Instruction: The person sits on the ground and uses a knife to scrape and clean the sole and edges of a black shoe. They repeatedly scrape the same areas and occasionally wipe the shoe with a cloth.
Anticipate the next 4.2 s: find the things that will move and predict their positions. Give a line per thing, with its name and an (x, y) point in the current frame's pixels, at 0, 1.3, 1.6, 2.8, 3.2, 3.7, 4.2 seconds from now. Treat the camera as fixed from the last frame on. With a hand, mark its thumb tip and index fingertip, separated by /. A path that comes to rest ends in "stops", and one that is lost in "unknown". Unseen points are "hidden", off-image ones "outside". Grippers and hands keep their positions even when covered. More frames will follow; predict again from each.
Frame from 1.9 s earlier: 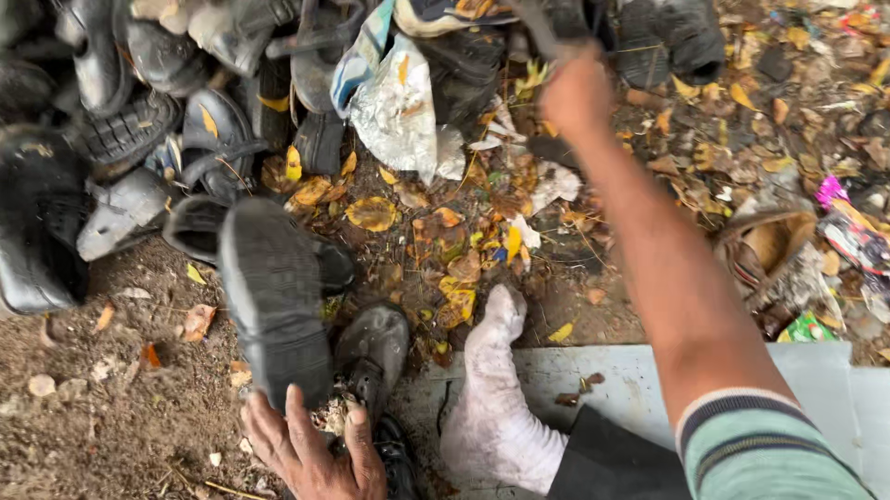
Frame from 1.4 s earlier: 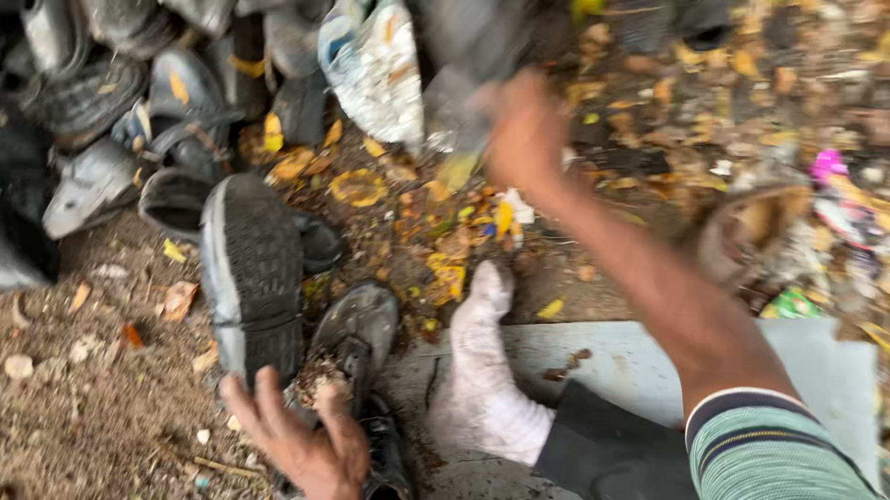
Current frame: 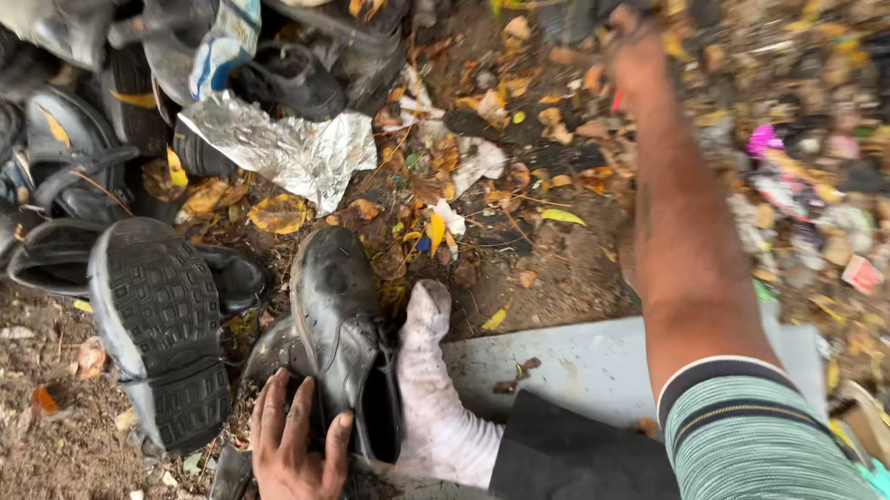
knife with red handle: (617, 92) (433, 89) (391, 156) (298, 149) (296, 159) hidden hidden
small green patterned sneaker: hidden hidden (224, 379) (192, 405) (194, 398) (189, 406) (144, 388)
small black shoe with dusty sole: hidden (380, 226) (362, 227) stops
crumpled silver foil wrapper: (285, 147) (285, 147) (285, 147) (162, 274) (121, 287) stops
blue and white wrapper: (225, 42) (225, 42) (225, 42) (217, 134) stops
small gray-black strap shoe: (72, 153) (72, 153) (72, 153) (72, 153) (72, 153) (72, 153) (61, 110)
left hand: (346, 414)/(306, 381) (308, 443)/(231, 409) (275, 452)/(196, 426) (209, 420)/(166, 408) (193, 424)/(163, 408) (195, 430)/(165, 419) (162, 438)/(124, 433)
right hand: (607, 54)/(602, 41) (470, 111)/(459, 57) (395, 162)/(386, 149) (331, 159)/(305, 136) (337, 163)/(299, 134) (198, 256)/(231, 250) (87, 145)/(101, 71)

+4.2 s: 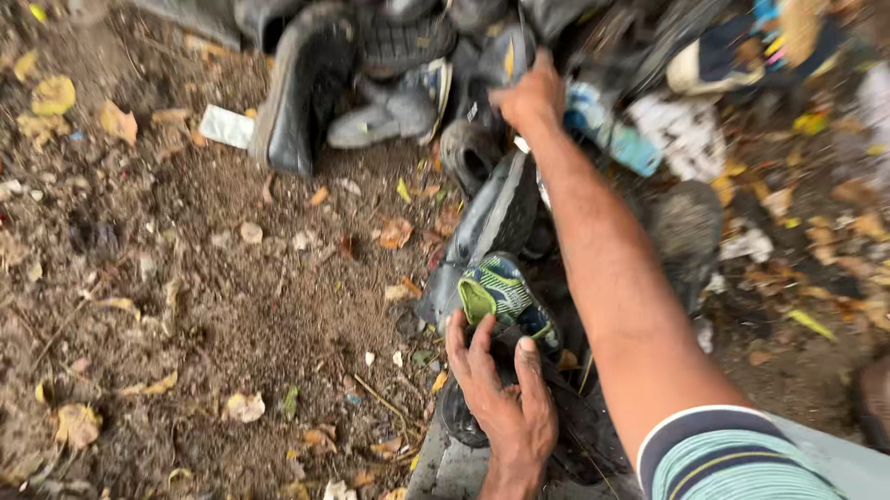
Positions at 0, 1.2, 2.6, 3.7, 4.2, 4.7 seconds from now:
knife with red handle: hidden (592, 85) hidden outside outside outside
worn black strap shoe: (494, 378) (494, 378) (494, 378) (566, 452) (556, 446) (580, 408)
large black shoe with treaded sole: (487, 229) (505, 369) (512, 411) stops
small green patterned sneaker: (506, 299) hidden (466, 421) stops
blue and white wrapper: (612, 128) hidden outside outside stops
small gray-black strap shoe: (503, 69) hidden (559, 369) stops
left hand: (524, 346)/(489, 322) (591, 391)/(542, 351) outside outside outside outside/(609, 498)
right hand: (492, 99)/(540, 59) (563, 106)/(649, 75) outside outside outside outside

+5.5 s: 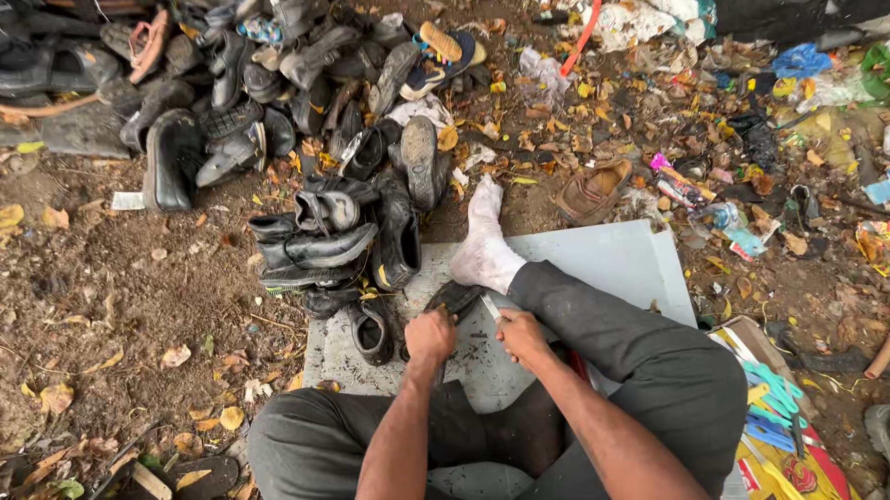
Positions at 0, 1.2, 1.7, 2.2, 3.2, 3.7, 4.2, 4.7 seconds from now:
knife with red handle: (494, 311) (467, 335) (453, 360) (478, 347) (456, 340) (457, 348) (469, 378) (466, 371)
left hand: (456, 313)/(442, 317) (449, 311)/(440, 311) (445, 311)/(435, 316) (453, 306)/(449, 316) (438, 306)/(439, 311) (431, 305)/(433, 304) (425, 301)/(426, 303) (457, 312)/(449, 323)
right hand: (500, 320)/(495, 311) (471, 351)/(467, 357) (461, 365)/(454, 361) (485, 362)/(481, 364) (472, 342)/(469, 340) (476, 366)/(475, 363) (472, 391)/(474, 393) (473, 374)/(471, 369)

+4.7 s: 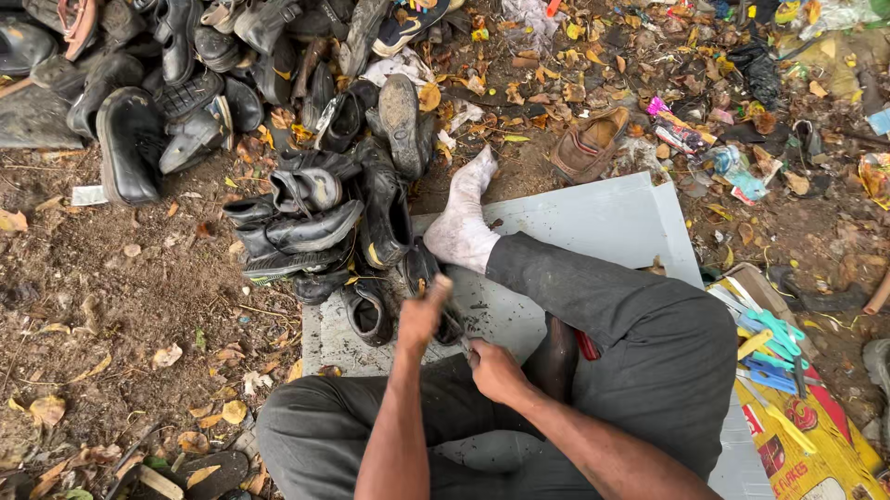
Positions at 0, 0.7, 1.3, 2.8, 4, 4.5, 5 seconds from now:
knife with red handle: (464, 344) (482, 316) (492, 350) (479, 345) (496, 303) (467, 283) (459, 290)
worn black strap shoe: (428, 289) (439, 288) (441, 287) (427, 278) (413, 270) stops
left hand: (451, 286)/(444, 295) (469, 319)/(465, 331) (467, 312)/(464, 323) (442, 322)/(445, 309) (455, 278)/(452, 276) (446, 286)/(449, 279) (437, 284)/(439, 269)
right hand: (471, 347)/(470, 342) (490, 325)/(496, 326) (493, 346)/(496, 348) (492, 358)/(487, 351) (502, 311)/(497, 310) (476, 302)/(474, 301) (457, 327)/(458, 329)

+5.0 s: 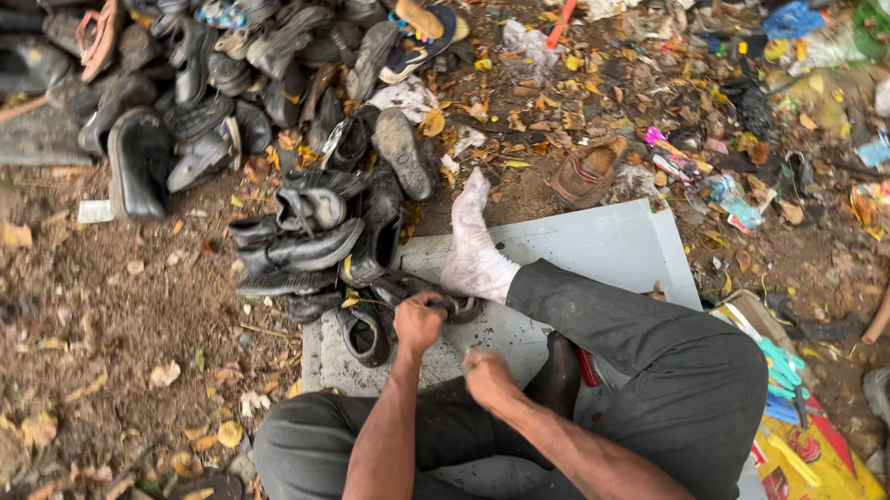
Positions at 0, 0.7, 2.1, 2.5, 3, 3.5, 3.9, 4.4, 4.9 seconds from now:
knife with red handle: (463, 314) (453, 323) (470, 314) (457, 307) (451, 297) (455, 322) (452, 333) (457, 377) (454, 383)
worn black strap shoe: (421, 294) (426, 297) (442, 318) (428, 298) (420, 301) (418, 300) stops
left hand: (441, 308)/(443, 293) (438, 307)/(436, 293) (455, 367)/(444, 317) (437, 316)/(416, 310) (424, 321)/(411, 309) (423, 318)/(403, 308) (424, 324)/(414, 313) (422, 321)/(418, 306) (428, 326)/(426, 310)
right hand: (461, 351)/(462, 353) (450, 330)/(452, 331) (485, 348)/(482, 340) (472, 324)/(471, 318) (468, 317)/(463, 307) (463, 332)/(460, 318) (458, 345)/(457, 344) (459, 372)/(458, 367) (467, 402)/(466, 408)

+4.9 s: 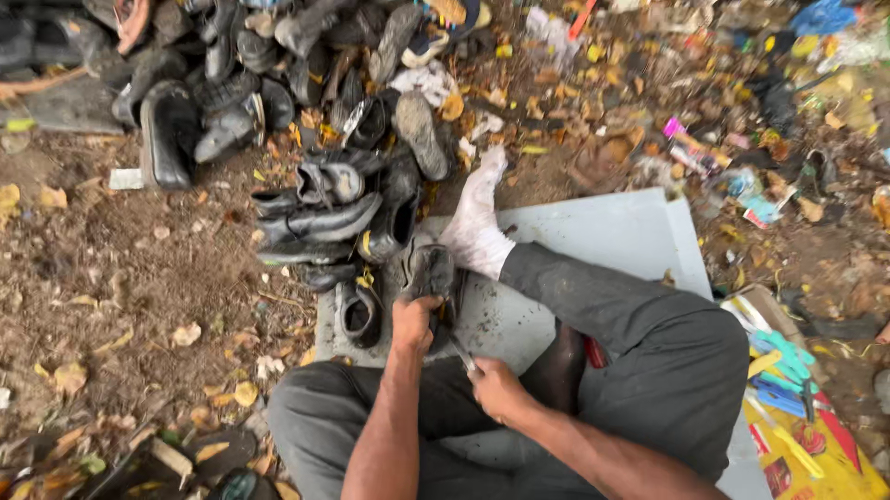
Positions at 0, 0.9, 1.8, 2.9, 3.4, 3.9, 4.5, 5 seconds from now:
knife with red handle: (463, 356) (465, 357) hidden (454, 323) (476, 303) (497, 288) (472, 285) (490, 269)
worn black strap shoe: (428, 278) (444, 263) (380, 279) (365, 293) hidden hidden hidden hidden
small green patterned sneaker: (306, 251) (306, 251) (306, 251) (306, 251) (306, 251) (306, 251) (306, 251) (390, 291)
left hand: (440, 298)/(439, 283) (455, 302)/(450, 293) (409, 309)/(409, 305) (376, 330)/(374, 314) (205, 479)/(176, 468) (422, 322)/(416, 332) (256, 267)/(257, 234) (373, 303)/(379, 294)
right hand: (475, 374)/(473, 380) (467, 361)/(460, 368) (426, 352)/(419, 366) (467, 345)/(467, 345) (479, 322)/(473, 318) (498, 311)/(489, 306) (476, 311)/(469, 304) (490, 297)/(482, 292)

